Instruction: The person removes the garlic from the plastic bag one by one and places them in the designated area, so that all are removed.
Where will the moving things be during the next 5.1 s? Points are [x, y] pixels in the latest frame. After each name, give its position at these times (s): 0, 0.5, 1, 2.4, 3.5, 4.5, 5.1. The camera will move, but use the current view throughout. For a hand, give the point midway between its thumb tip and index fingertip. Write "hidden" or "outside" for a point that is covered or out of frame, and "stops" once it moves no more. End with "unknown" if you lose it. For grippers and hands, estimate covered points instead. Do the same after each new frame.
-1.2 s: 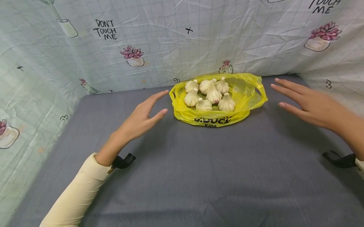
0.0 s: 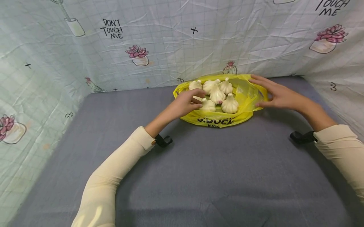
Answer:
white garlic bulb: [208, 106] [213, 108] [217, 107] [165, 97] [143, 96] stops
left hand: [204, 100] [211, 103] [216, 102] [167, 87] [142, 88] [142, 88] [139, 87]
right hand: [251, 93] [247, 98] [242, 102] [245, 102] [245, 101] [247, 94] [246, 94]

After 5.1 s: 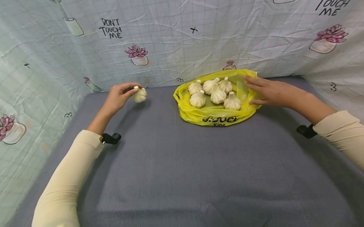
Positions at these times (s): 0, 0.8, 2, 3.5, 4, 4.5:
white garlic bulb: [140, 95] [136, 93] [130, 95] stops
left hand: [139, 87] [134, 85] [128, 86] [168, 83] [190, 86] [202, 93]

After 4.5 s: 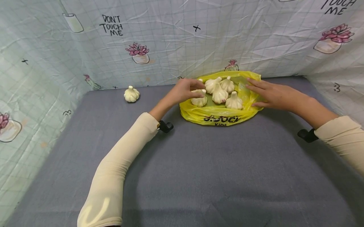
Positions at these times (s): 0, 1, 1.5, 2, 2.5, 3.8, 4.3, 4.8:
white garlic bulb: [199, 99] [196, 96] [196, 96] [193, 92] [184, 91] [160, 88] [151, 89] [148, 89]
left hand: [204, 92] [199, 90] [199, 89] [194, 84] [185, 82] [160, 78] [152, 79] [148, 80]

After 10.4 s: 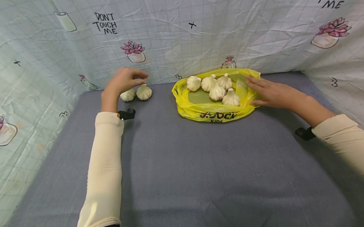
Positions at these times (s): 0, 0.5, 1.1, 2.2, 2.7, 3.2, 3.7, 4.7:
white garlic bulb: [193, 83] [193, 83] [193, 83] [194, 85] [194, 86] [191, 84] [186, 85] [176, 92]
left hand: [146, 79] [182, 75] [197, 77] [198, 78] [198, 78] [194, 76] [189, 76] [176, 85]

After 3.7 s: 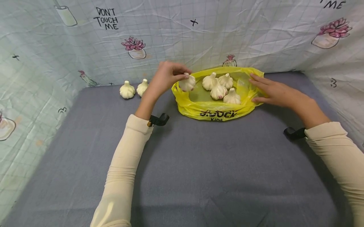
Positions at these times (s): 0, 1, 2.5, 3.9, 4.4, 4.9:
white garlic bulb: [187, 83] [176, 90] [156, 89] [160, 85] stops
left hand: [190, 74] [177, 82] [155, 81] [160, 76] stops

